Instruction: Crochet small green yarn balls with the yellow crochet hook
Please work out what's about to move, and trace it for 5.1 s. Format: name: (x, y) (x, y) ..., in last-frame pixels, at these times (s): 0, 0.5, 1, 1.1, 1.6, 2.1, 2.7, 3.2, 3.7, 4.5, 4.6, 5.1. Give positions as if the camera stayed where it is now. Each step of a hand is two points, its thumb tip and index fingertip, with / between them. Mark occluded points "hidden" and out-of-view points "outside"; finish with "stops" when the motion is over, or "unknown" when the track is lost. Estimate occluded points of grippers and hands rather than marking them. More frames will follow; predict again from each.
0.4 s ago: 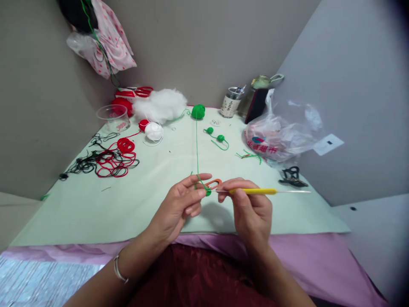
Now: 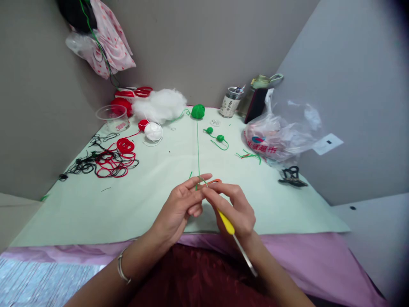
yellow crochet hook: (228, 225) (251, 184) (249, 228) (231, 238) (248, 198) (250, 193) (255, 193) (249, 227) (250, 207) (255, 197) (259, 197) (251, 196)
small green crochet piece: (200, 188) (211, 193) (205, 189) (205, 188) (208, 194) (204, 191) (206, 191) (203, 190) (201, 191) (202, 190) (203, 190) (208, 194)
left hand: (212, 187)/(212, 176) (214, 189)/(214, 179) (210, 188)/(206, 176) (209, 188)/(204, 171) (213, 192)/(211, 177) (208, 187)/(207, 176) (210, 190)/(208, 178) (205, 192)/(207, 183) (206, 194)/(205, 178) (205, 186)/(204, 172) (206, 188)/(205, 171) (215, 194)/(212, 173)
right hand: (215, 197)/(205, 192) (229, 185)/(219, 187) (219, 202)/(207, 200) (212, 204)/(199, 200) (222, 192)/(212, 192) (225, 190)/(216, 189) (232, 189)/(221, 188) (218, 204)/(207, 200) (215, 199)/(203, 200) (231, 192)/(221, 190) (234, 190)/(224, 189) (227, 192)/(218, 192)

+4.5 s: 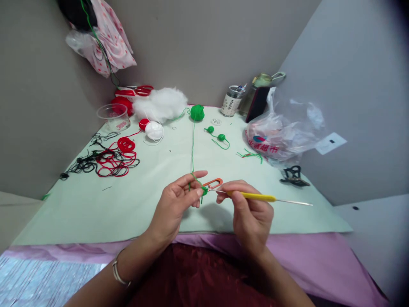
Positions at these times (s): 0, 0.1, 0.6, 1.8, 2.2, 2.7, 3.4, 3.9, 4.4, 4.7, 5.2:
yellow crochet hook: (258, 197) (262, 197) (254, 196) (254, 207) (248, 190) (253, 189) (257, 191) (225, 232) (247, 201) (249, 198) (248, 194)
left hand: (207, 186)/(206, 172) (208, 187)/(206, 171) (217, 194)/(214, 173) (212, 186)/(211, 174) (216, 192)/(213, 175) (214, 188)/(213, 179) (214, 190)/(212, 180) (215, 190)/(208, 170) (217, 189)/(210, 170) (217, 190)/(210, 171) (216, 192)/(213, 177)
right hand: (233, 192)/(223, 190) (237, 190)/(227, 189) (229, 191)/(220, 191) (223, 192)/(216, 186) (223, 186)/(216, 185) (230, 184)/(222, 184) (234, 187)/(224, 188) (214, 200)/(206, 192) (219, 192)/(211, 189) (220, 191)/(211, 188) (225, 190)/(219, 190)

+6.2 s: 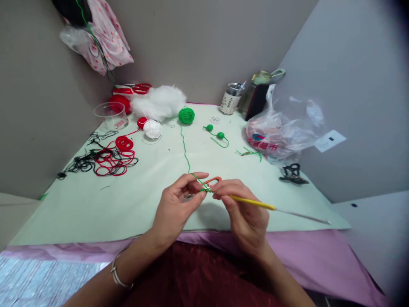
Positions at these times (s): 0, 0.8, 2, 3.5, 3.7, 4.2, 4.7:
yellow crochet hook: (257, 203) (253, 208) (245, 182) (257, 184) (248, 190) (258, 192) (262, 193)
left hand: (207, 193)/(208, 178) (211, 189)/(212, 175) (213, 192)/(214, 180) (210, 186)/(211, 176) (216, 192)/(214, 177) (210, 192)/(212, 178) (211, 187)/(211, 175)
right hand: (222, 195)/(214, 197) (222, 197)/(214, 193) (232, 181)/(223, 186) (230, 184)/(221, 184) (223, 184)/(216, 185) (231, 189)/(220, 189) (231, 187)/(220, 187)

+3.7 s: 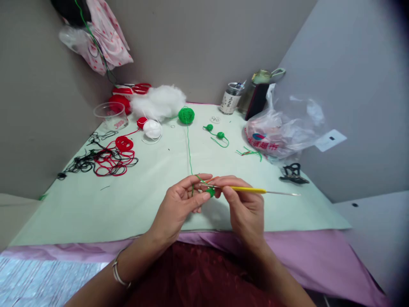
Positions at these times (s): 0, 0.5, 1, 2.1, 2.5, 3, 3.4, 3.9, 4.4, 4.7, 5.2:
yellow crochet hook: (248, 190) (258, 192) (262, 192) (249, 183) (248, 214) (248, 195) (256, 189) (250, 186) (249, 216) (249, 214) (227, 226)
small green crochet piece: (211, 192) (207, 191) (204, 187) (207, 193) (205, 192) (208, 192) (202, 186) (208, 193) (205, 192) (204, 188) (198, 187)
left hand: (215, 192)/(213, 177) (210, 192)/(212, 178) (210, 187)/(211, 175) (211, 191)/(212, 179) (209, 193)/(207, 177) (214, 190)/(212, 175) (208, 186)/(209, 178) (211, 190)/(208, 174) (208, 194)/(208, 178) (209, 187)/(209, 174) (212, 189)/(211, 175)
right hand: (223, 184)/(216, 185) (230, 189)/(219, 189) (230, 187)/(220, 187) (231, 183)/(219, 186) (215, 200)/(204, 196) (219, 189)/(210, 189) (228, 187)/(218, 187) (229, 184)/(218, 185) (219, 200)/(207, 196) (220, 195)/(210, 191) (213, 196)/(203, 192)

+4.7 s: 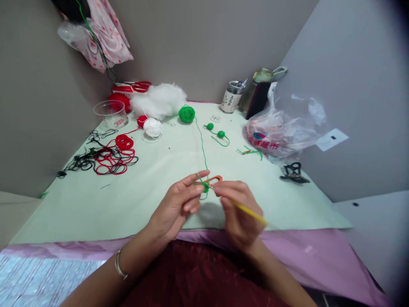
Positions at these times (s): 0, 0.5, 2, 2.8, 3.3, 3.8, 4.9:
yellow crochet hook: (251, 213) (228, 225) (249, 196) (249, 184) (259, 204) (255, 205) (237, 214)
right hand: (220, 194)/(211, 190) (214, 195)/(204, 190) (224, 188)/(215, 187) (228, 182)/(219, 184) (225, 196)/(213, 195) (224, 195)/(212, 198) (213, 195)/(204, 190)

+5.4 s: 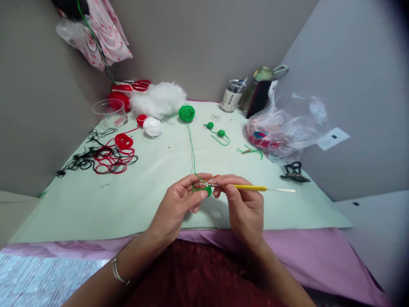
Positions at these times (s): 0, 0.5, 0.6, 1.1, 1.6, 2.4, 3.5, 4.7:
yellow crochet hook: (249, 188) (245, 215) (224, 227) (244, 205) (247, 190) (227, 229) (247, 186) (246, 181)
small green crochet piece: (208, 190) (205, 190) (199, 190) (208, 190) (210, 191) (203, 187) (209, 189) (211, 190)
left hand: (214, 191)/(214, 177) (210, 191)/(206, 173) (211, 189)/(207, 173) (214, 189)/(211, 174) (215, 190)/(214, 177) (211, 187)/(211, 174) (212, 190)/(206, 171) (212, 190)/(207, 175)
right hand: (225, 182)/(215, 184) (215, 199)/(204, 194) (210, 199)/(200, 194) (214, 193)/(205, 189) (223, 183)/(214, 184) (212, 200)/(202, 195) (223, 183)/(214, 183) (228, 179)/(220, 182)

